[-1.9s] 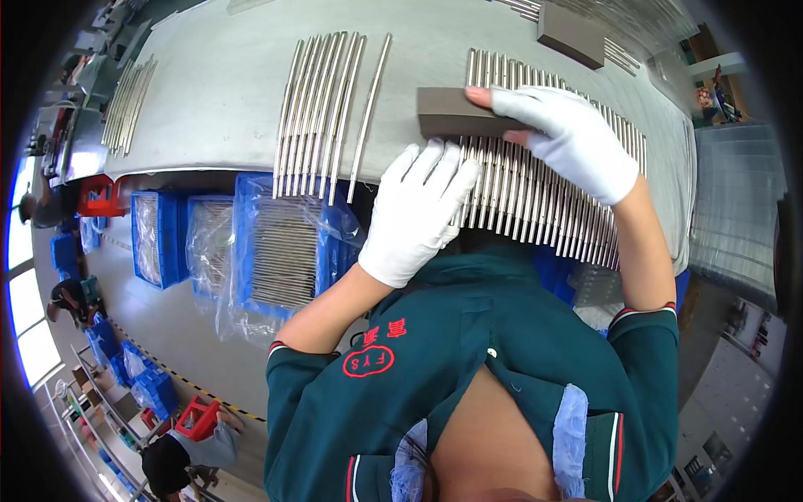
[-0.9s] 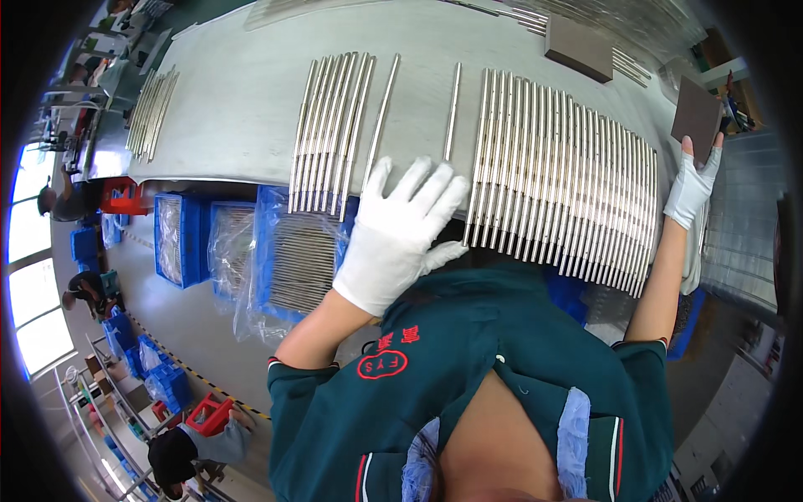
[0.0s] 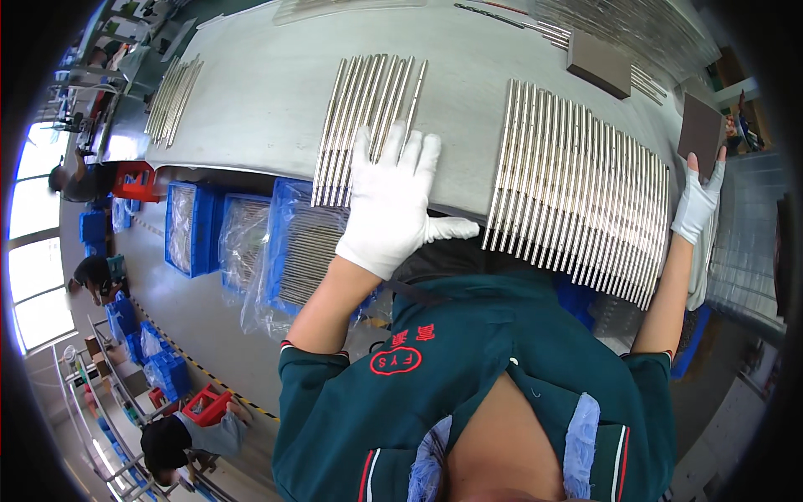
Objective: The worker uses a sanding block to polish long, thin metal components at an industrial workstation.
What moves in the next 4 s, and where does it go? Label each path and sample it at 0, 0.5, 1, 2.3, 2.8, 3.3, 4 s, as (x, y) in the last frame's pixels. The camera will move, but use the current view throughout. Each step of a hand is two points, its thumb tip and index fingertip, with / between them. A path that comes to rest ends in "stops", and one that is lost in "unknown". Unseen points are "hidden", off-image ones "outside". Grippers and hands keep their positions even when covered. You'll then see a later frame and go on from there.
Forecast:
brown sanding block: (700, 131) (700, 129) (522, 150) (515, 142) (704, 98) (701, 112) (695, 112)
row of shiny metal rods: (581, 188) (581, 188) (581, 188) (581, 188) (581, 188) (588, 191) (598, 198)
left hand: (475, 231)/(428, 133) (497, 267)/(497, 186) (482, 219)/(500, 191) (489, 223)/(506, 188) (498, 266)/(501, 185) (505, 279)/(532, 212) (489, 282)/(512, 206)
right hand: (691, 152)/(716, 145) (690, 149)/(718, 142) (555, 174)/(522, 132) (555, 166)/(520, 129) (690, 122)/(723, 110) (688, 130)/(722, 129) (683, 131)/(718, 126)

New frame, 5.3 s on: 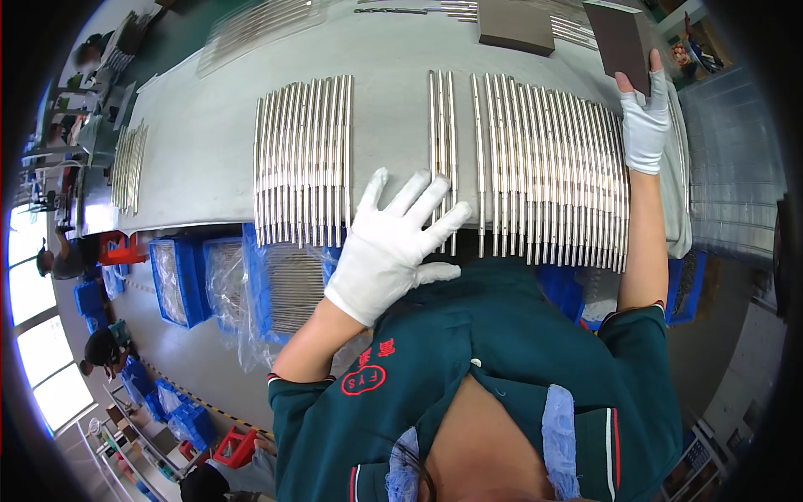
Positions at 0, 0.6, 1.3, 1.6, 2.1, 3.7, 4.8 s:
brown sanding block: (620, 44) (629, 44) (620, 44) (626, 46) (621, 42) (478, 14) (625, 43)
row of shiny metal rods: (552, 169) (544, 170) (561, 174) (592, 184) stops
left hand: (450, 273)/(463, 204) (483, 277)/(501, 206) (501, 283)/(523, 208) (492, 279)/(517, 210) (468, 275)/(488, 204) (497, 276)/(522, 209) (499, 283)/(533, 223)
right hand: (616, 76)/(647, 50) (623, 72)/(657, 51) (620, 73)/(654, 53) (620, 73)/(656, 53) (617, 73)/(651, 53) (511, 40)/outside (618, 60)/(661, 39)

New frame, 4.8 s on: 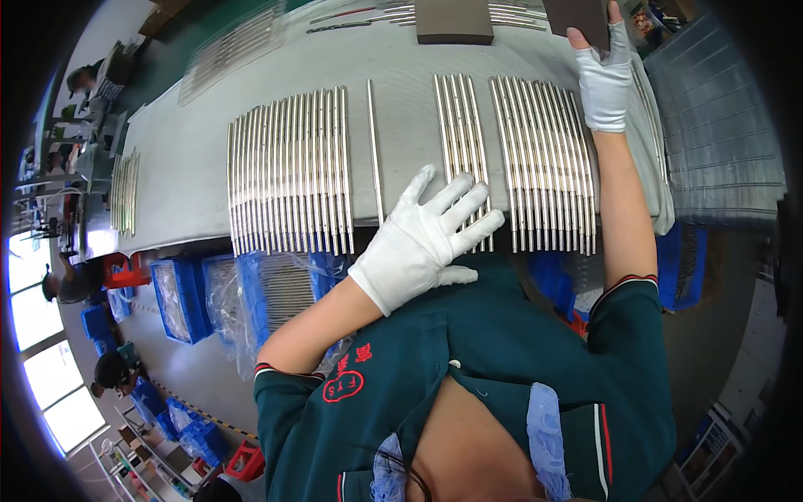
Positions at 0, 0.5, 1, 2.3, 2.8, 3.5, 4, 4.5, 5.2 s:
brown sanding block: (577, 18) (581, 11) (580, 5) (589, 34) (592, 36) (586, 20) (458, 45) (386, 52) (434, 45)
row of shiny metal rods: (546, 163) (546, 163) (546, 163) (553, 158) (540, 163) (545, 160) (530, 163) (465, 171) (484, 161)
left hand: (471, 276)/(497, 212) (438, 276)/(452, 206) (419, 277)/(415, 199) (514, 281)/(556, 226) (470, 282)/(499, 223) (507, 276)/(544, 223) (496, 285)/(536, 247) (454, 284)/(487, 239) (476, 281)/(510, 234)
right hand: (573, 37)/(614, 7) (579, 31)/(616, 10) (575, 31)/(613, 7) (584, 18)/(614, 8) (586, 20)/(616, 10) (581, 23)/(616, 7) (512, 42)/(471, 44) (430, 41)/(404, 53) (482, 40)/(450, 46)

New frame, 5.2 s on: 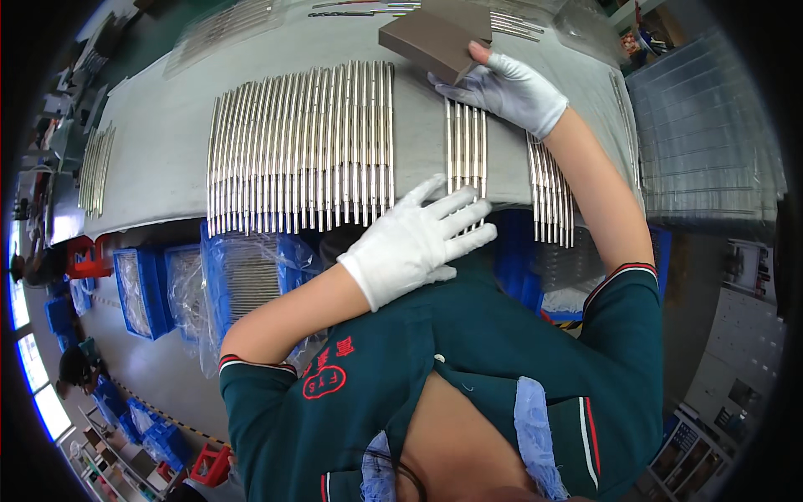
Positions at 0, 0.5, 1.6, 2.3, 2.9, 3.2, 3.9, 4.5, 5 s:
brown sanding block: (430, 44) (554, 34) (485, 43) (523, 54) (435, 40) (490, 49) (400, 14) (387, 22) (418, 28)
row of shiny metal rods: (467, 157) (546, 165) (518, 158) (534, 159) (498, 164) (522, 162) (357, 146) (350, 145) (348, 145)
left hand: (452, 274)/(489, 228) (441, 256)/(459, 186) (508, 280)/(549, 253) (524, 281)/(557, 253) (468, 276)/(502, 245) (503, 275)/(538, 251) (486, 265)/(510, 226) (501, 237)/(510, 184) (502, 242)/(515, 186)
right hand: (478, 43)/(444, 47) (600, 54)/(544, 36) (533, 50)/(481, 55) (563, 64)/(516, 63) (485, 42)/(442, 48) (537, 56)/(491, 58) (451, 8)/(419, 12) (421, 14)/(400, 21) (453, 22)/(432, 25)

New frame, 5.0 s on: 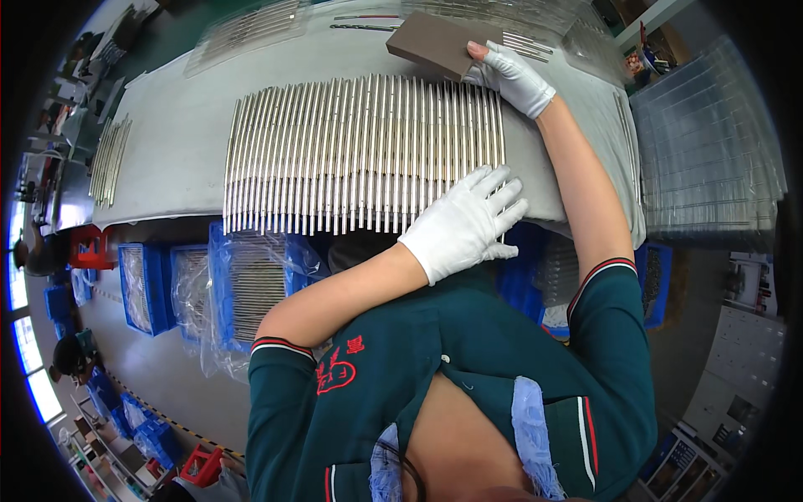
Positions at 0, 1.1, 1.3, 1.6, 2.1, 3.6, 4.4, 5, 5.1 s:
brown sanding block: (435, 45) (314, 45) (317, 50) (367, 24) (494, 48) (567, 55) (454, 114) (403, 119) (427, 119)
row of shiny metal rods: (364, 154) (354, 155) (354, 154) (366, 152) (384, 156) (409, 158) stops
left hand: (508, 255)/(522, 201) (379, 249)/(371, 164) (383, 243)/(373, 164) (322, 184)/(283, 125) (291, 131)/(261, 117) (394, 260)/(361, 162) (413, 253)/(412, 196) (425, 249)/(415, 195) (426, 249)/(416, 195)
right hand: (470, 41)/(448, 42) (350, 23)/(327, 42) (344, 29)/(327, 45) (404, 24)/(382, 26) (518, 73)/(511, 58) (566, 78)/(589, 66) (481, 135)/(466, 80) (441, 140)/(414, 89) (458, 138)/(432, 89)

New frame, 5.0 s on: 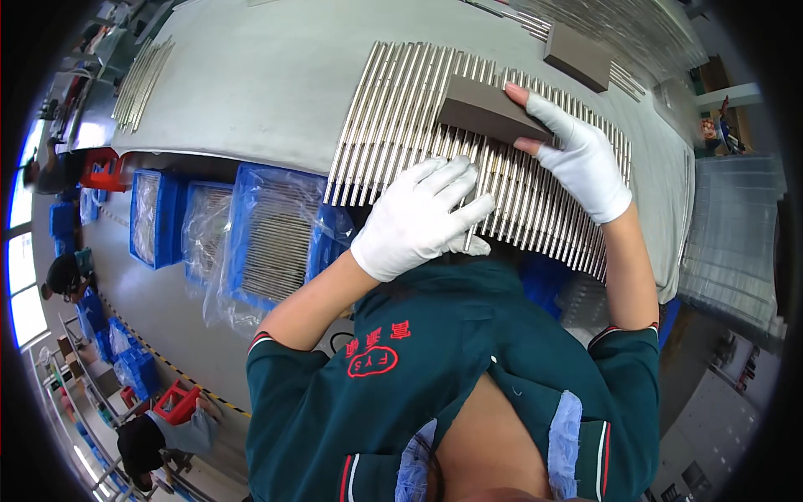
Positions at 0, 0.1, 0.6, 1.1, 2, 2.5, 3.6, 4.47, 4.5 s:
brown sanding block: (494, 113) (518, 121) (556, 142) (559, 133) (626, 109) (687, 139) (695, 147) (610, 178) (600, 172)
row of shiny metal rods: (479, 151) (479, 151) (479, 151) (479, 151) (491, 153) (500, 154) stops
left hand: (482, 253)/(488, 196) (483, 253)/(488, 197) (479, 253)/(485, 198) (472, 250)/(486, 196) (488, 253)/(514, 196) (506, 259)/(537, 203) (550, 257)/(587, 221) (565, 281)/(588, 239) (565, 281)/(588, 239)
right hand: (526, 147)/(517, 87) (543, 150)/(533, 93) (577, 163)/(570, 110) (582, 160)/(585, 103) (610, 141)/(659, 122) (662, 150)/(711, 162) (675, 153)/(717, 170) (623, 207)/(625, 159) (620, 205)/(622, 158)

